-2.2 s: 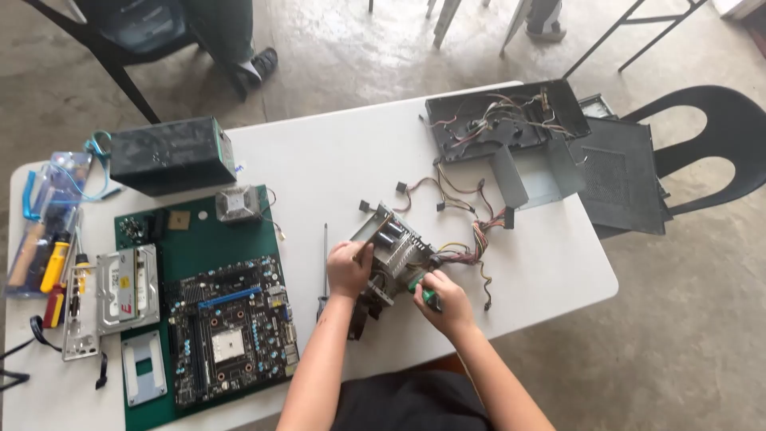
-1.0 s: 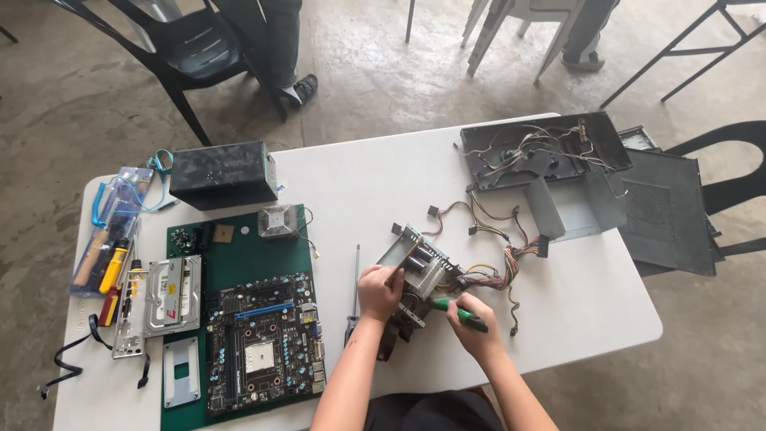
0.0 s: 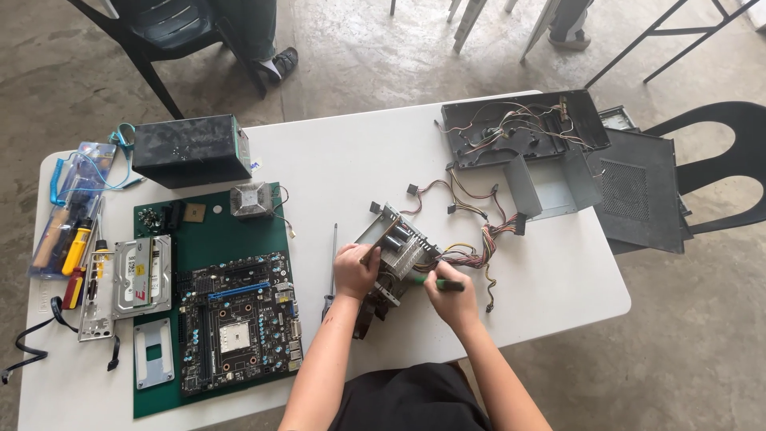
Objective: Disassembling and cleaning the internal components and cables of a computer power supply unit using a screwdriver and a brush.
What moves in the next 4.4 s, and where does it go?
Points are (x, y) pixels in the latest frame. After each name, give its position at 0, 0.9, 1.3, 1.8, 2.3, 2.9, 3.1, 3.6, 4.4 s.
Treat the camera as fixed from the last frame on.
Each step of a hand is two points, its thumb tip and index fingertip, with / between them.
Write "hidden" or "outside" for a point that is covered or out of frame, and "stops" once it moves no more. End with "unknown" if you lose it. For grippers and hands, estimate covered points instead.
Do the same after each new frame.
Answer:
green-handled paintbrush: (433, 281) (426, 304) (421, 304) (424, 304) (423, 295) (422, 300) (413, 310) (418, 302) (422, 305)
right hand: (434, 273)/(439, 282) (417, 299)/(426, 299) (409, 303)/(405, 293) (408, 303)/(407, 298) (411, 294)/(407, 287) (407, 303)/(403, 293) (399, 314)/(397, 304) (406, 304)/(399, 297) (404, 308)/(403, 300)

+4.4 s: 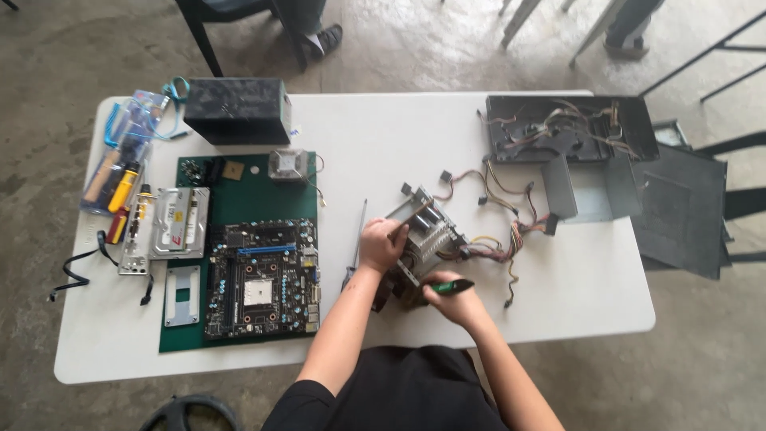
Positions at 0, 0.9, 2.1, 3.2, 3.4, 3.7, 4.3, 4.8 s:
green-handled paintbrush: (442, 287) (466, 279) (454, 268) (471, 240) (463, 248) stops
right hand: (424, 288)/(423, 281) (457, 270)/(456, 263) (438, 259)/(442, 255) (457, 244)/(458, 243) (454, 248)/(453, 244) (462, 251)/(461, 248) (459, 255)/(454, 246) (462, 256)/(461, 241)

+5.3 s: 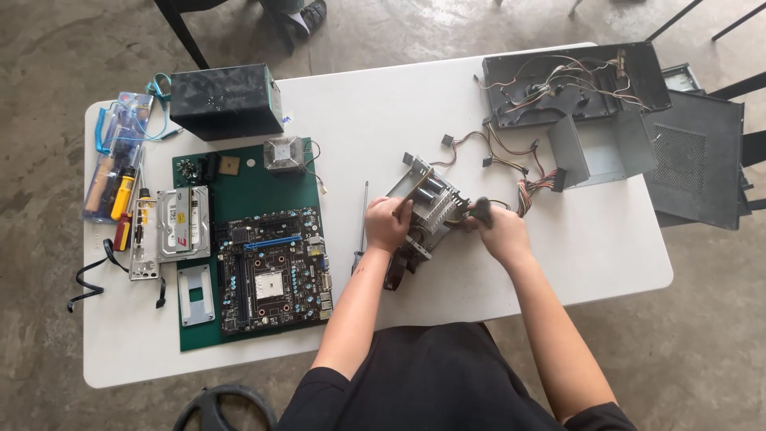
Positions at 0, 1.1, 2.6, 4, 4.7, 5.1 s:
green-handled paintbrush: (474, 213) (476, 215) (484, 214) (471, 226) stops

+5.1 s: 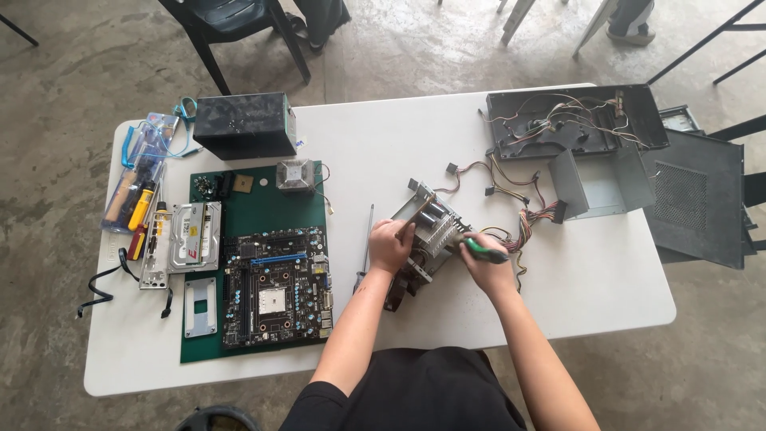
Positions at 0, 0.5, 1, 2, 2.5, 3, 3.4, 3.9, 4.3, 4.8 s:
green-handled paintbrush: (475, 248) (479, 250) (516, 285) (529, 305) (470, 296) (466, 270) (462, 265) (455, 272) (466, 268) (465, 277)
power supply circuit board with heatsinks and cables: (432, 231) (432, 230) (428, 237) (425, 265) (412, 250) (416, 229) stops
left hand: (416, 223)/(409, 232) (417, 223)/(409, 232) (412, 236)/(409, 241) (394, 271)/(407, 277) (375, 248)/(389, 271) (384, 225)/(391, 247) (388, 223)/(393, 244) (387, 223)/(393, 244) (391, 223)/(397, 245) (389, 226)/(384, 227)
right hand: (464, 244)/(463, 235) (463, 246)/(464, 235) (531, 269)/(508, 268) (527, 289)/(524, 294) (468, 293)/(468, 291) (469, 280)/(464, 269) (463, 281)/(457, 272) (458, 285)/(453, 274) (469, 284)/(462, 268) (460, 289)/(460, 274)

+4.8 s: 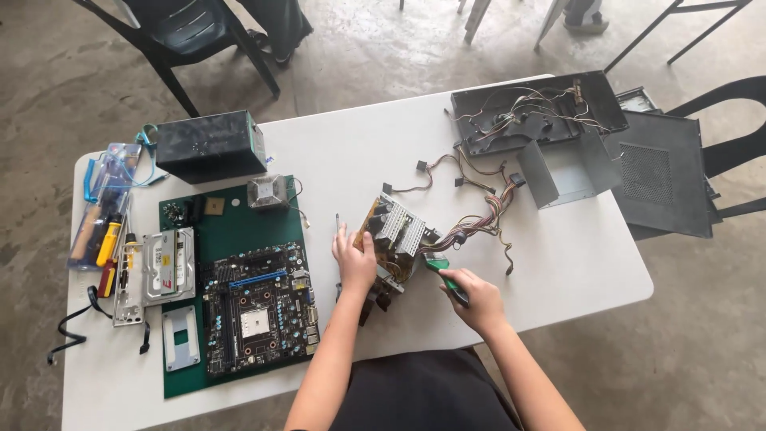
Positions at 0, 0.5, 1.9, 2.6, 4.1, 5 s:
green-handled paintbrush: (446, 277) (445, 281) (492, 303) (427, 264) (431, 285) (461, 280)
power supply circuit board with heatsinks and cables: (394, 235) (395, 235) (435, 262) (425, 293) (425, 298) (434, 293)
power supply metal base casing with fan: (385, 251) (385, 251) (385, 251) (385, 251) (385, 251) (419, 270)
left hand: (367, 233)/(362, 235) (372, 223)/(368, 227) (421, 268)/(416, 265) (438, 308)/(432, 303) (436, 310)/(430, 313) (444, 315)/(433, 308)
right hand: (443, 288)/(441, 274) (441, 292)/(438, 277) (513, 306)/(502, 300) (427, 264)/(429, 257) (436, 289)/(427, 289) (468, 302)/(462, 294)

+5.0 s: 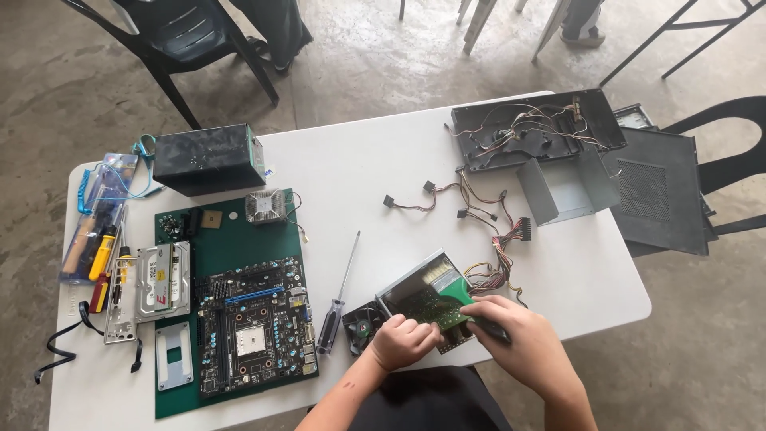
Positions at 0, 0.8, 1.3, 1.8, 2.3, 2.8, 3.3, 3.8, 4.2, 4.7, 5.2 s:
green-handled paintbrush: (464, 302) (445, 303) (443, 292) (442, 285) (438, 284) (448, 274) (438, 292) (433, 256) (426, 251) (408, 253) (425, 241)
power supply circuit board with heatsinks and cables: (436, 312) (428, 313) (426, 305) (426, 303) (424, 299) (423, 293) (433, 304) (439, 298) stops
power supply metal base casing with fan: (423, 295) (412, 299) (400, 303) (390, 295) (382, 289) (420, 284) (433, 284) (413, 297) (410, 299) (406, 302) (403, 303)
left hand: (445, 336)/(435, 328) (437, 328)/(423, 326) (437, 321)/(423, 319) (436, 318)/(422, 321) (438, 317)/(424, 316) (434, 313)/(424, 315) (433, 314)/(428, 316) stops
right hand: (471, 325)/(465, 316) (452, 324)/(447, 312) (449, 316)/(448, 308) (449, 300)/(445, 291) (444, 298)/(440, 290) (451, 295)/(449, 283) (446, 297)/(440, 291) (427, 261)/(427, 253) (417, 254)/(425, 252) (398, 258)/(409, 257) (418, 245)/(429, 247)

